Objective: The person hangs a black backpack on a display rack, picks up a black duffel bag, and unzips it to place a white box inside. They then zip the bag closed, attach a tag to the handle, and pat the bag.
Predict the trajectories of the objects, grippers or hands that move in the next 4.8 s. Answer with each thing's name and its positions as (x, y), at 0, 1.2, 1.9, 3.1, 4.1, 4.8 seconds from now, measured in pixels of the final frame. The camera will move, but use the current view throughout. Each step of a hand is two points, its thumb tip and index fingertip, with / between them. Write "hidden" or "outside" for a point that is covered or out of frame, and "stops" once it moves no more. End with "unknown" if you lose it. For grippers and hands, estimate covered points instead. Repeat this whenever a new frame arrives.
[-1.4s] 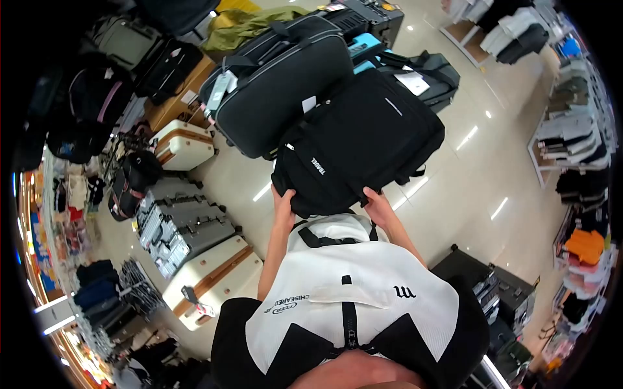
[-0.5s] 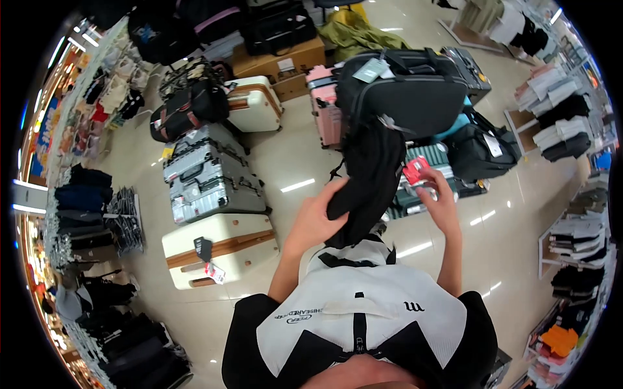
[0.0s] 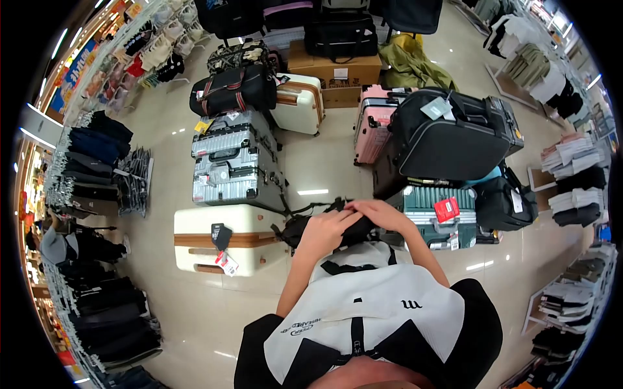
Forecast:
black TRAVEL backpack: (331, 229) (346, 40) outside outside outside outside
left hand: (338, 229)/(358, 215) (325, 67)/(326, 61) (316, 4)/(315, 3) outside stops
right hand: (357, 206)/(350, 209) (334, 58)/(333, 57) (320, 2)/outside outside stops

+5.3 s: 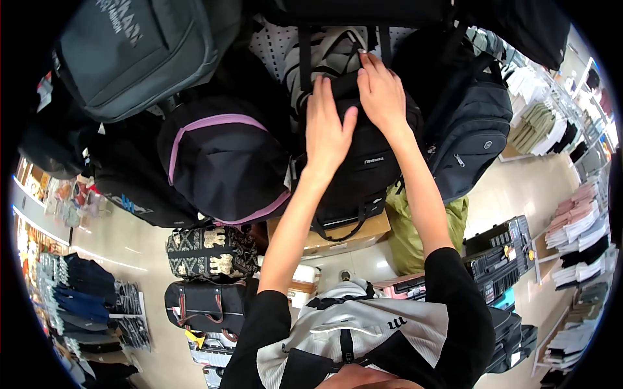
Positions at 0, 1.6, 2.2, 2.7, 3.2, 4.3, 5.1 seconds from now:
left hand: (354, 109)/(326, 80) (291, 376)/(295, 376) (271, 322)/(276, 322) (260, 337)/(263, 335) (257, 331)/(253, 328) (233, 341)/(229, 336) (218, 325)/(221, 330)
right hand: (362, 71)/(364, 55) (363, 330)/(365, 333) (358, 310)/(357, 314) (352, 308)/(350, 311) (342, 342)/(342, 342) (340, 355)/(338, 356) (259, 326)/(258, 327)

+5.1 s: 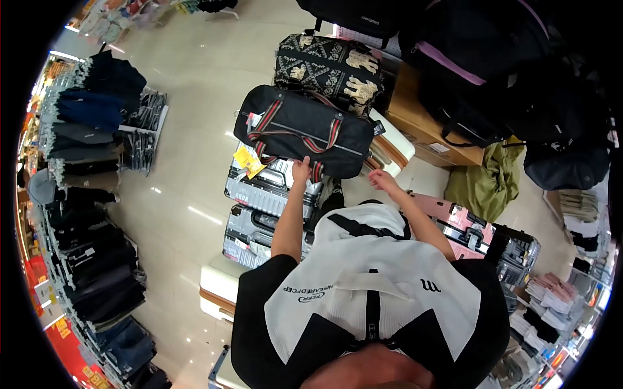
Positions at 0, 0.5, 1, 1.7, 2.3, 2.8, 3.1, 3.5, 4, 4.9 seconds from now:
left hand: (307, 155)/(304, 163) (326, 194)/(321, 186) (341, 241)/(341, 236) (384, 279)/(382, 279) (403, 320)/(402, 318) (410, 327)/(409, 321) (401, 340)/(401, 337) (407, 355)/(403, 355) (471, 341)/(468, 335) (469, 357)/(468, 357)
right hand: (372, 176)/(369, 177) (396, 235)/(393, 236) (382, 285)/(382, 284) (363, 318)/(360, 315) (408, 339)/(406, 335) (397, 356)/(394, 354) (405, 363)/(403, 362) (411, 373)/(408, 372) (420, 375)/(418, 373) (487, 348)/(490, 344)

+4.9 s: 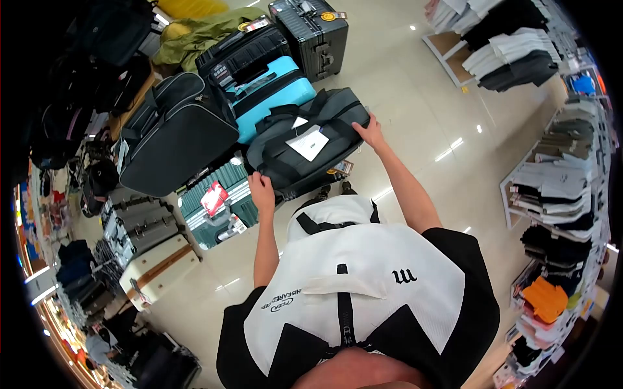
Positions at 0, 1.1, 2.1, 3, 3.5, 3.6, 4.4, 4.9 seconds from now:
dark gray duffel bag with white tag: (309, 142) (302, 141) (309, 144) (312, 156) (296, 142) (297, 139) (286, 145) (282, 146)
left hand: (264, 176)/(262, 178) (256, 177)/(251, 176) (261, 175)/(257, 177) (246, 187)/(247, 180) (246, 179)/(239, 173) (250, 177)/(241, 172) (242, 239)/(249, 236) (252, 297)/(256, 294)
right hand: (352, 123)/(369, 112) (353, 120)/(361, 114) (355, 123)/(361, 120) (359, 154)/(369, 149) (338, 118)/(347, 113) (340, 116)/(350, 111) (286, 161)/(286, 152) (239, 233)/(239, 226)

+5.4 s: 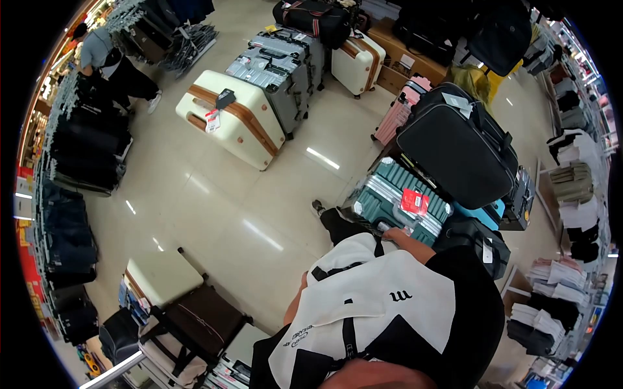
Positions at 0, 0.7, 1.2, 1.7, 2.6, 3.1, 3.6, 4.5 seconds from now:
left hand: (306, 262)/(309, 262) (276, 174)/(279, 176) (272, 135)/(275, 138) (290, 95)/(291, 99) (326, 68)/(327, 70) (340, 56)/(339, 60) (337, 46)/(336, 50) (343, 47)/(342, 50)
right hand: (383, 237)/(388, 235) (374, 209)/(377, 211) (368, 179)/(371, 183) (351, 144)/(353, 149) (382, 97)/(382, 101) (388, 86)/(388, 89) (387, 38)/(386, 40) (411, 18)/(406, 20)

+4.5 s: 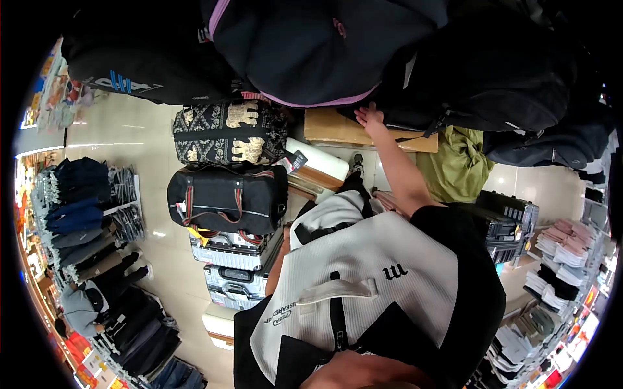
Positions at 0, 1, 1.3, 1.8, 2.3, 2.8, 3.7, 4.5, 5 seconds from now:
black duffel bag with white stripe: (399, 117) (355, 151) (353, 156) (352, 155) (347, 161) stops
left hand: (298, 227)/(300, 229) (300, 172)/(287, 170) (300, 175)/(285, 169) (298, 173)/(285, 171) (288, 159)/(286, 160) (293, 159)/(284, 157) (321, 188)/(326, 174) (326, 182)/(330, 168) (316, 170)/(316, 167)
right hand: (372, 100)/(362, 107) (328, 195)/(325, 206) (328, 197)/(323, 208) (424, 149)/(422, 144) (410, 168)/(404, 165) (407, 179)/(408, 176) (395, 183)/(402, 180) (367, 176)/(371, 174) (331, 177)/(331, 171)

